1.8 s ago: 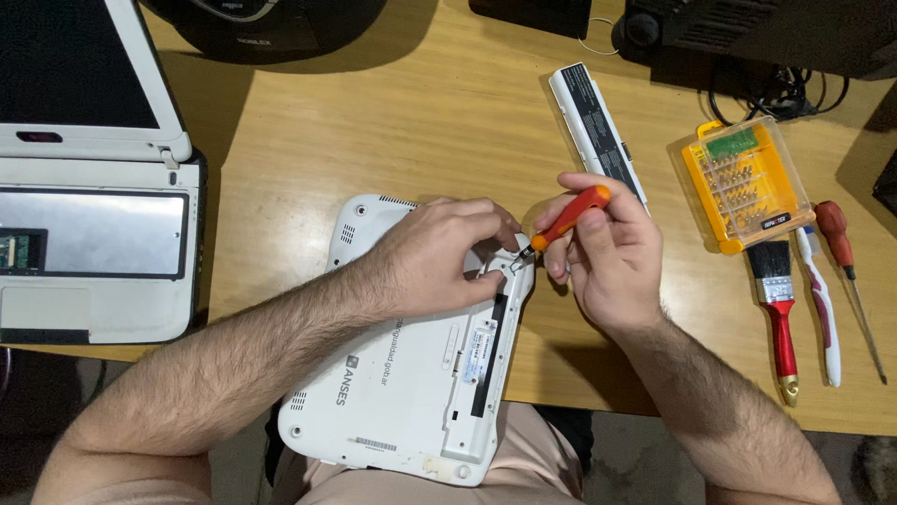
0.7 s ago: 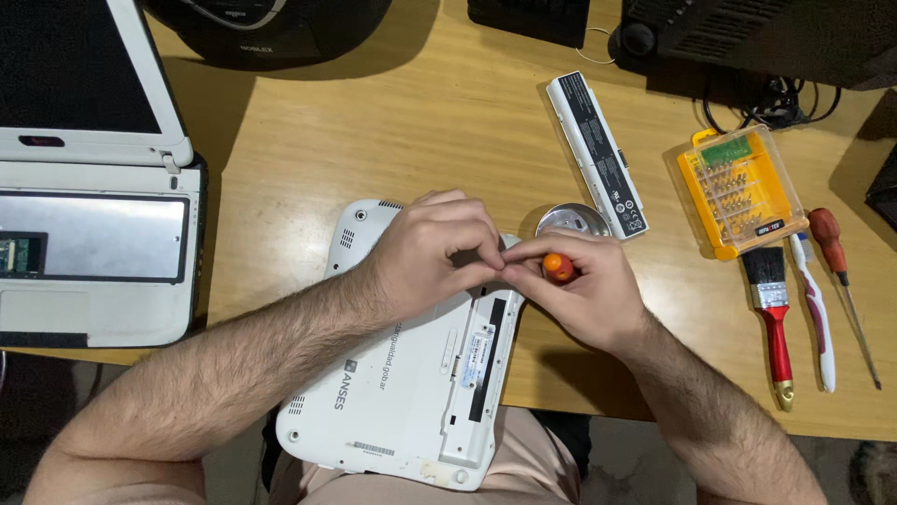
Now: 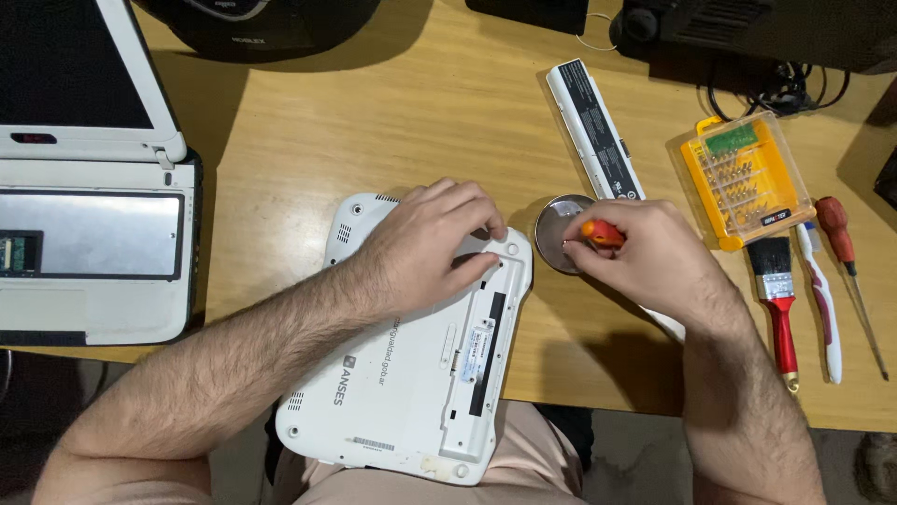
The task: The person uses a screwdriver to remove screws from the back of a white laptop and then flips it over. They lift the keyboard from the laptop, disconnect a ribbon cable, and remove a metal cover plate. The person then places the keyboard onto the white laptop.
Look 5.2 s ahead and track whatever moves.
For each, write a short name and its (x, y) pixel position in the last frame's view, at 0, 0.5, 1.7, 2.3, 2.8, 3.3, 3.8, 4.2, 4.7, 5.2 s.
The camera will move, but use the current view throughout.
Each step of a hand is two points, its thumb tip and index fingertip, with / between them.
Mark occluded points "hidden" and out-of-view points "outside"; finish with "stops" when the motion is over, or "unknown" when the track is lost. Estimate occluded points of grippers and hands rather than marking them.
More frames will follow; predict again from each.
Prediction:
white netbook with sticker on lid: (404, 341) (396, 331) (422, 318) (413, 322) (406, 315) (416, 292) (423, 288) (443, 317) (433, 330) (428, 348)
red and orange precision screwdriver: (598, 234) (603, 233) (571, 256) (581, 246) (610, 245) (613, 252) (637, 221) (671, 226) (599, 259) (573, 308)
small round metal tin: (568, 233) (568, 233) (570, 239) (576, 236) (600, 243) (603, 255) (627, 224) stops
white laptop battery with black label: (596, 137) (596, 137) (596, 137) (596, 137) (596, 137) (596, 137) (621, 126) (617, 133) stops
left hand: (490, 257)/(491, 239) (473, 244)/(490, 219) (431, 365)/(398, 243) (392, 359)/(362, 248) (393, 345)/(354, 241) (411, 322)/(361, 222) (422, 322)/(369, 220) (443, 347)/(395, 252) (500, 309)/(491, 247) (476, 273)/(479, 271)
right hand: (575, 248)/(570, 237) (571, 237)/(573, 229) (547, 265)/(547, 216) (554, 273)/(555, 203) (573, 281)/(582, 191) (582, 298)/(588, 214) (601, 264)/(618, 197) (624, 233)/(625, 205) (560, 267)/(577, 261) (534, 320)/(541, 312)

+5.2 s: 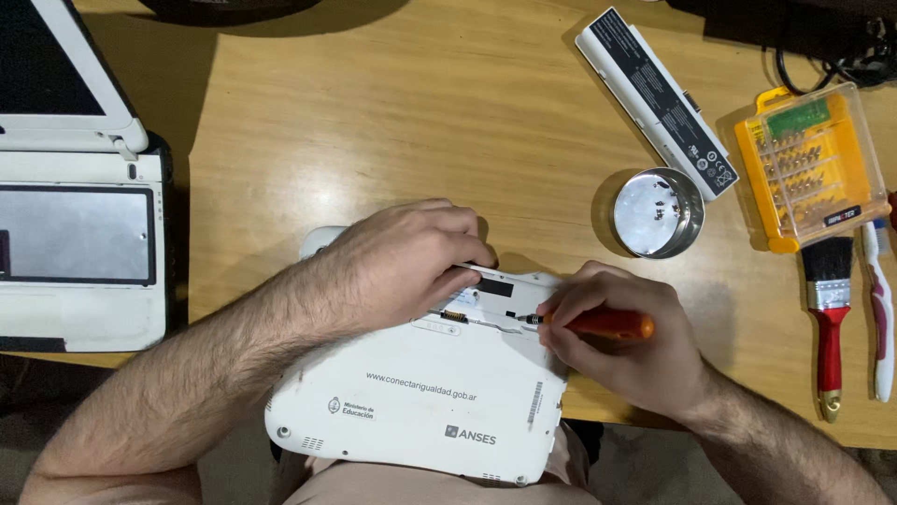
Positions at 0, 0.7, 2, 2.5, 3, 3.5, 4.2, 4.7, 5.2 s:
white netbook with sticker on lid: (423, 358) (422, 359) (421, 359) (410, 376) (430, 378) (429, 371) (425, 373) (429, 372) (425, 357)
red and orange precision screwdriver: (589, 323) (588, 337) (581, 342) (543, 331) (443, 301) (445, 312) (444, 311) (452, 314) (636, 294)
left hand: (479, 275)/(483, 270) (484, 271)/(483, 271) (470, 279)/(484, 263) (377, 243)/(393, 234) (379, 249)/(384, 238) (368, 250)/(379, 238) (367, 250)/(378, 242) (370, 248)/(381, 237) (368, 231)/(364, 213)
right hand: (543, 332)/(551, 326) (541, 341)/(563, 342) (534, 341)/(555, 342) (495, 340)/(507, 330) (405, 305)/(425, 305) (410, 320)/(436, 317) (410, 320)/(431, 316) (414, 323)/(432, 320) (624, 304)/(616, 247)

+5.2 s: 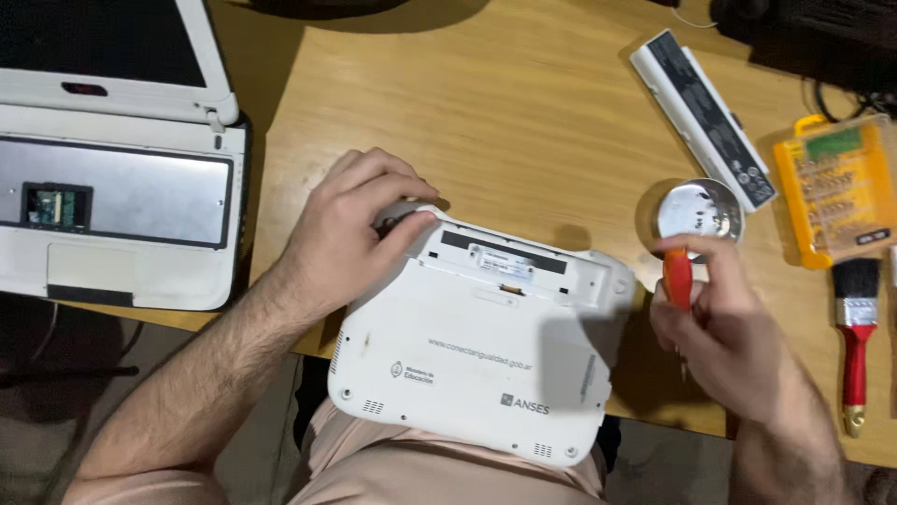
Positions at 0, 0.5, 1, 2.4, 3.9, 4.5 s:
white netbook with sticker on lid: (479, 337) (483, 334) (486, 309) (487, 279) (485, 277) (499, 288)
red and orange precision screwdriver: (678, 297) (682, 316) (684, 324) stops
left hand: (435, 213)/(434, 196) (430, 457)/(519, 320) (478, 424)/(506, 304) (353, 308)/(342, 226) (373, 396)/(395, 267) (332, 431)/(372, 281)
right hand: (665, 307)/(661, 252) (665, 317)/(697, 271) (597, 421)/(593, 422) (513, 381)/(515, 333) (557, 396)/(623, 316) (561, 389)/(660, 300)

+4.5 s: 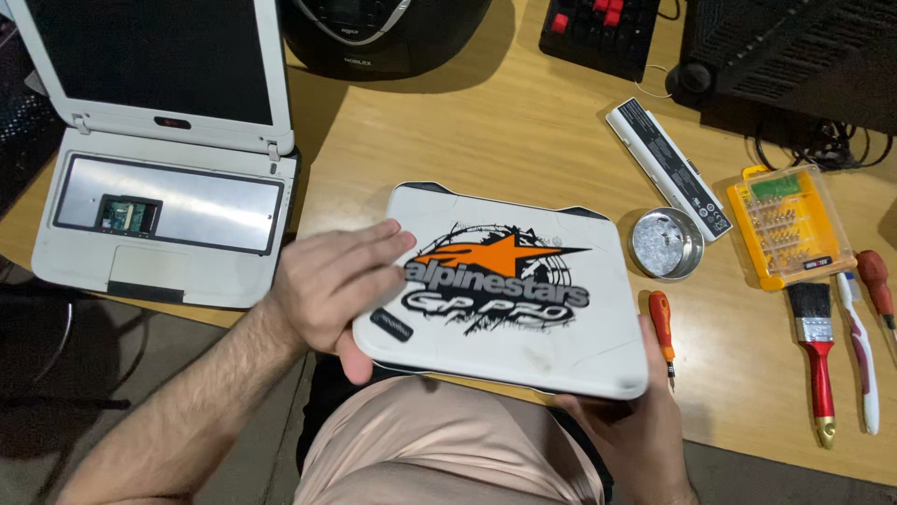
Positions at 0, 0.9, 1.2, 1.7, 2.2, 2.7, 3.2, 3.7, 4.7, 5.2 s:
white netbook with sticker on lid: (502, 297) (498, 270) (509, 222) stops
red and orange precision screwdriver: (663, 334) (663, 334) (663, 334) (663, 334) (663, 334) (663, 334) (663, 334) (655, 325) (637, 285) (637, 285)
black laptop keyboard with ribbon cable: hidden (492, 277) (492, 277) (492, 277) (492, 277) (492, 277) (492, 277) (494, 278) (498, 284) (500, 312)
left hand: (366, 391)/(399, 278) (367, 163)/(395, 155) (398, 139)/(387, 139) (403, 163)/(400, 166) (397, 146)/(384, 191) (402, 139)/(386, 164) (397, 196)/(391, 175) (437, 300)/(403, 215) (398, 268)/(402, 238) (389, 299)/(395, 300)
right hand: (557, 398)/(642, 317) (559, 397)/(579, 389) (561, 399)/(582, 391) (558, 397)/(579, 389) (556, 395)/(575, 385) (557, 396)/(575, 385) (566, 406)/(582, 368) (650, 336)/(659, 330) (624, 316)/(647, 281) (597, 331)/(600, 317)

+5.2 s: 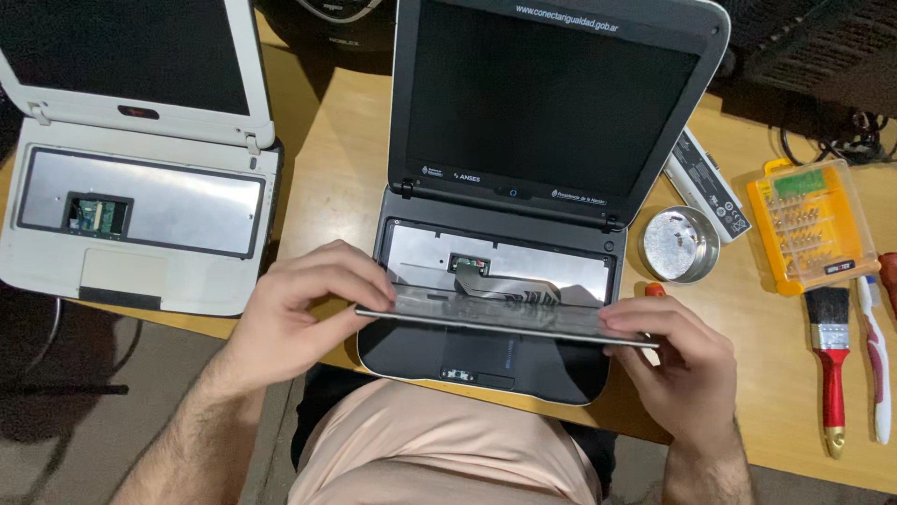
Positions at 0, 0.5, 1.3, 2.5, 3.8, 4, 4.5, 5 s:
red and orange precision screwdriver: (655, 295) (655, 295) (655, 295) (652, 292) (516, 209) (511, 207) (555, 174) (545, 208)
black laptop keyboard with ribbon cable: (502, 316) (492, 336) (483, 328) (496, 338) stops
left hand: (382, 309)/(388, 311) (366, 326)/(378, 347) (380, 359)/(389, 338) (444, 420)/(453, 279) (462, 287)/(462, 263) stops
right hand: (605, 338)/(609, 325) (585, 383)/(598, 350) (574, 388)/(587, 382) (649, 332)/(670, 287) (533, 302)/(517, 275) (537, 297)/(520, 275) (540, 266)/(543, 243) (527, 288)/(530, 267)

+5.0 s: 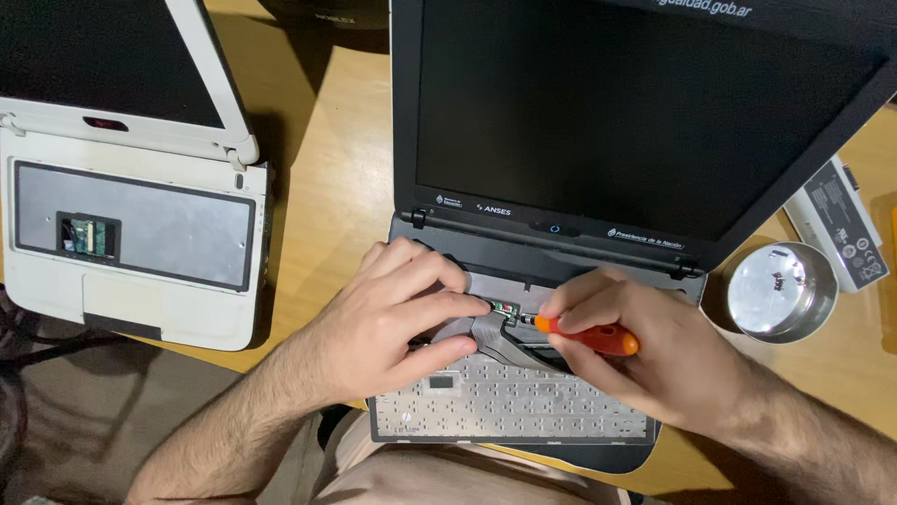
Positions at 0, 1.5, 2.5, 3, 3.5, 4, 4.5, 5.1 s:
red and orange precision screwdriver: (582, 334) (494, 288) (485, 301) (646, 415) (713, 503) (767, 480) outside outside
black laptop keyboard with ribbon cable: (510, 397) (495, 401) (497, 401) (510, 399) (516, 399) (512, 405) (503, 435) (538, 376)
left hand: (475, 344)/(483, 309) (452, 318)/(444, 325) (454, 315)/(445, 323) (474, 312)/(470, 308) (470, 319)/(474, 313) (464, 476)/(463, 409) (412, 490)/(441, 425) (399, 334)/(410, 321)
right hand: (559, 350)/(564, 326) (542, 298)/(551, 268) (546, 297)/(545, 284) (637, 343)/(663, 324) (641, 356)/(671, 367) (748, 400)/(763, 417) outside/(614, 443) (688, 388)/(678, 374)

